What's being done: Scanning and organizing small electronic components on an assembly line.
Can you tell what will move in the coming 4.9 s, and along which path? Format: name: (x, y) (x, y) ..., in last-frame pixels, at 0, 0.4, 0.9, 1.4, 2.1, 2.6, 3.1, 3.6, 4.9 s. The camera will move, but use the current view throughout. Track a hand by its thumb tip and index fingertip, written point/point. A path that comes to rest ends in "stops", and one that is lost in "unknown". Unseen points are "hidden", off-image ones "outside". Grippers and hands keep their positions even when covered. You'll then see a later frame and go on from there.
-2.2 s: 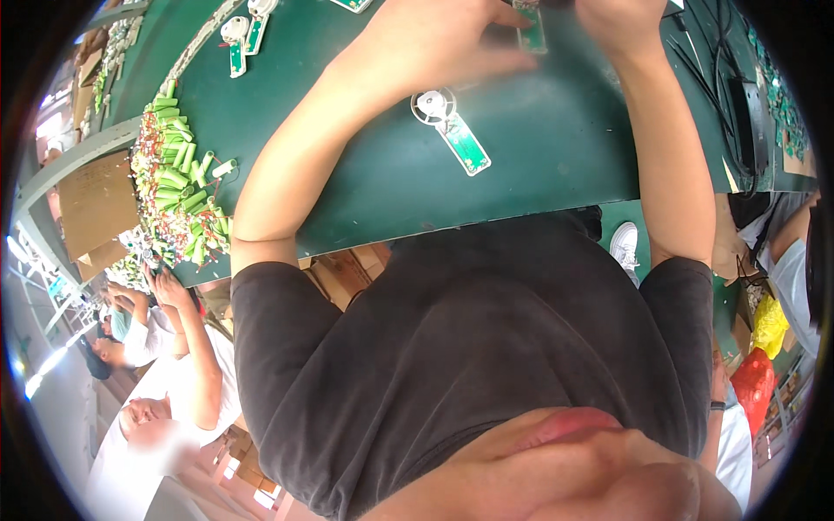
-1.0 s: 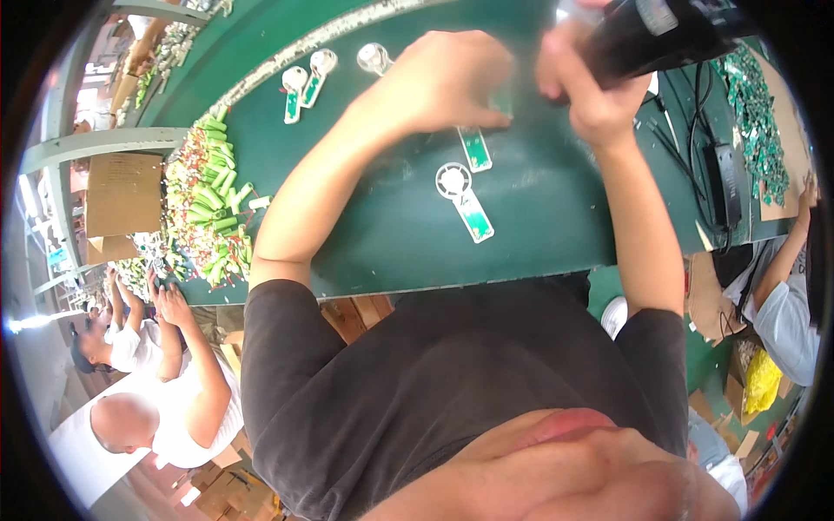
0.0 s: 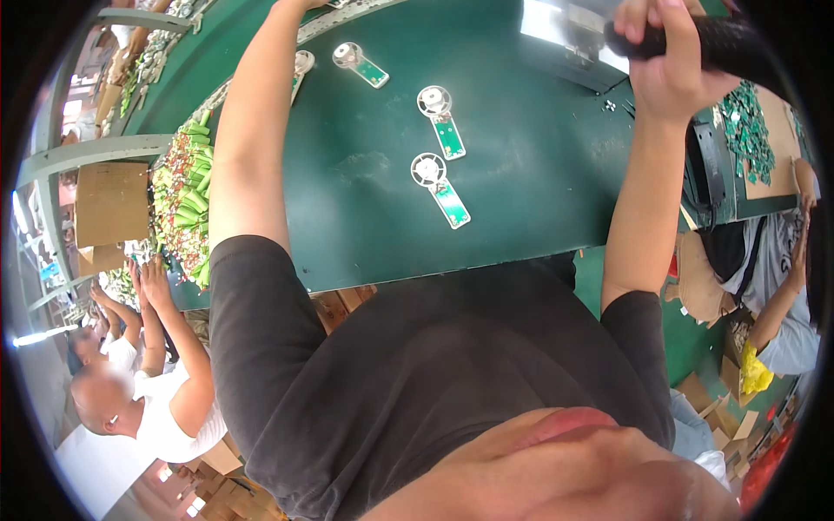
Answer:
black electric screwdriver: (697, 43) (616, 44) (606, 46) (599, 58) (596, 54) (561, 64) (507, 88) (589, 3) (622, 44)
white fan housing with green circuit board: (440, 190) (440, 190) (440, 190) (352, 157) (323, 145) stops
white fan housing with green circuit board: (440, 121) (440, 121) (440, 121) (316, 98) (315, 109) stops
white fan housing with green circuit board: hidden hidden (482, 68) (482, 68) (491, 86) (501, 101) (503, 109) (498, 117) (509, 102)
left hand: outside (406, 4)/outside (460, 166)/(448, 99) (430, 86)/(434, 51) (488, 123)/(494, 87) (493, 136)/(498, 115) (498, 139)/(505, 121) (493, 149)/(501, 124) (504, 138)/(512, 116)

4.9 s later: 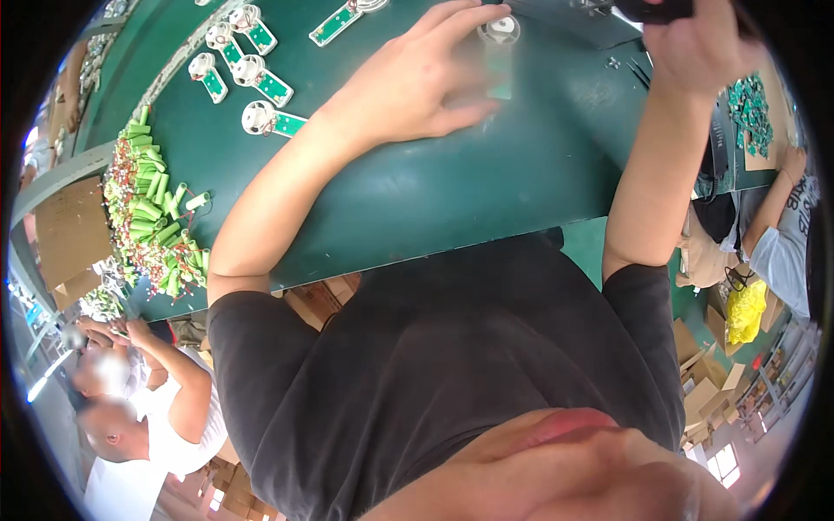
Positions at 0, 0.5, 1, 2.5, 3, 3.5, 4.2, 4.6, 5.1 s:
black electric screwdriver: (658, 9) hidden hidden outside outside hidden outside (616, 4) outside
white fan housing with green circuit board: hidden (188, 22) (188, 22) (188, 22) (188, 22) (174, 47) (488, 29) (483, 33) (476, 42)
left hand: (495, 97)/(505, 72) (496, 100)/(501, 75) (498, 95)/(497, 72) (496, 99)/(489, 68) outside (178, 35)/(172, 37) (506, 66)/(504, 28) (476, 89)/(479, 59) (478, 83)/(486, 56)

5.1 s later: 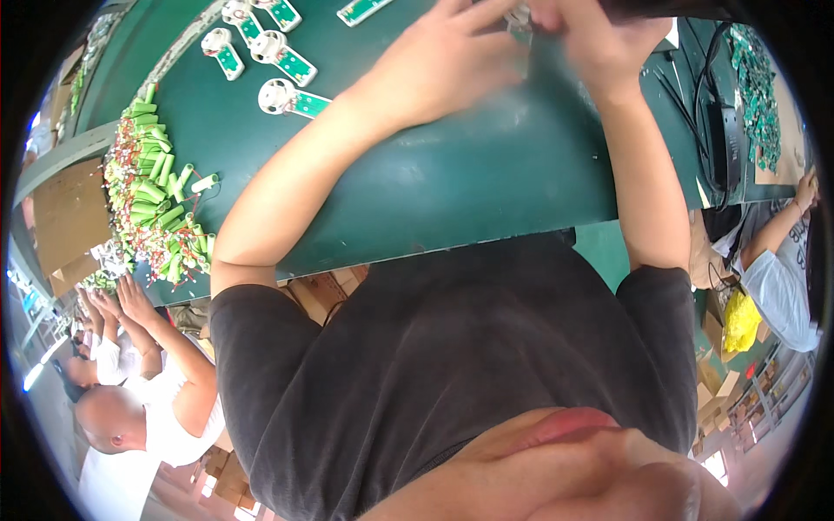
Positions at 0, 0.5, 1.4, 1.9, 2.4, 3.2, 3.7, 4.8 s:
black electric screwdriver: (639, 8) (694, 5) hidden (719, 39) (694, 50) (576, 55) (636, 29) (653, 20)
white fan housing with green circuit board: (520, 36) outside hidden hidden hidden hidden hidden hidden
white fan housing with green circuit board: hidden hidden hidden (571, 93) (552, 57) (526, 66) (526, 63) (522, 60)
white fan housing with green circuit board: hidden hidden hidden (515, 34) (519, 43) (490, 53) stops
left hand: (514, 78)/(525, 51) outside outside (542, 97)/(508, 56) (532, 98)/(519, 69) (514, 99)/(509, 72) (519, 101)/(515, 71) (520, 100)/(518, 70)

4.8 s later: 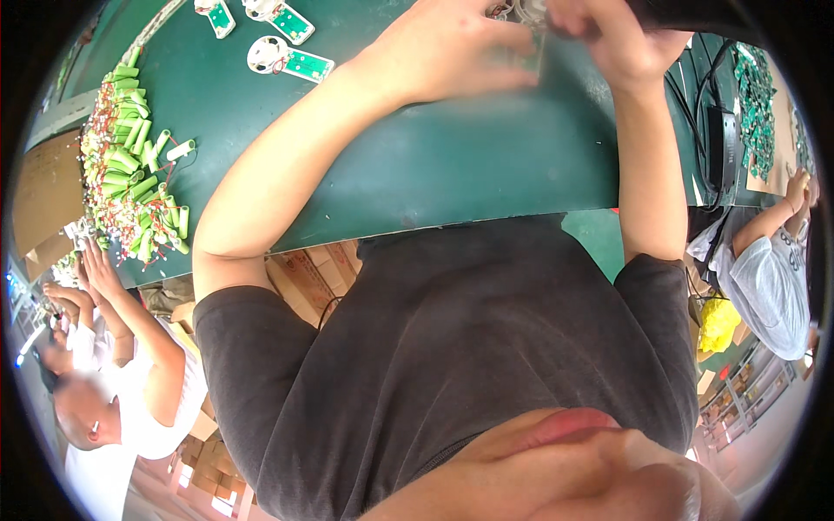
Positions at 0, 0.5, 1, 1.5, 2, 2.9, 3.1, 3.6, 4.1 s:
black electric screwdriver: (678, 13) (682, 19) (685, 25) (653, 6) (725, 16) hidden hidden (722, 30) (673, 18)

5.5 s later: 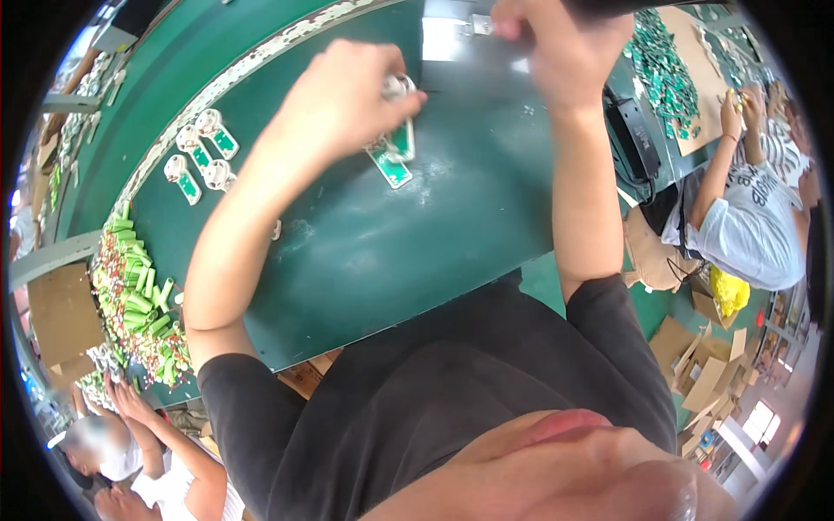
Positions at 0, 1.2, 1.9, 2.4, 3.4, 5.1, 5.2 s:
black electric screwdriver: (606, 7) (604, 57) (487, 70) (461, 65) (448, 37) (482, 71) (486, 62)
left hand: (413, 92)/(391, 77) (439, 171)/(438, 140) (422, 181)/(417, 152) (422, 181)/(415, 155) (279, 32)/outside (417, 182)/(408, 155) (419, 181)/(403, 157)
right hand: outside (563, 19)/outside (413, 79)/(435, 20) (378, 98)/(387, 46) (367, 120)/(375, 44) (413, 84)/(433, 21) (401, 89)/(421, 27)

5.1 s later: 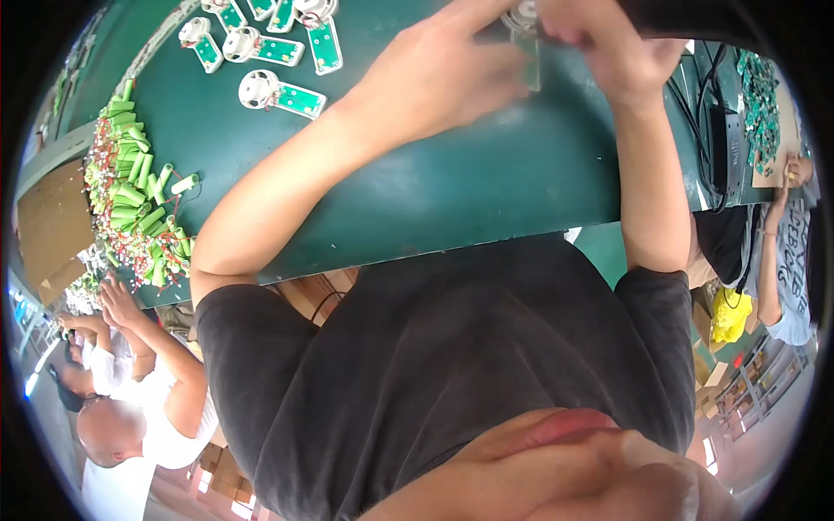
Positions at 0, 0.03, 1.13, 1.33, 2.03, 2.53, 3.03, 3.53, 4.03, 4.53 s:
black electric screwdriver: (678, 18) (682, 13) (724, 28) (736, 40) (697, 21) (670, 6) (673, 13) (663, 10) (648, 7) (711, 5)
white fan housing with green circuit board: hidden hidden hidden outside (525, 46) (527, 45) (525, 45) (524, 45) (524, 46) (501, 39)

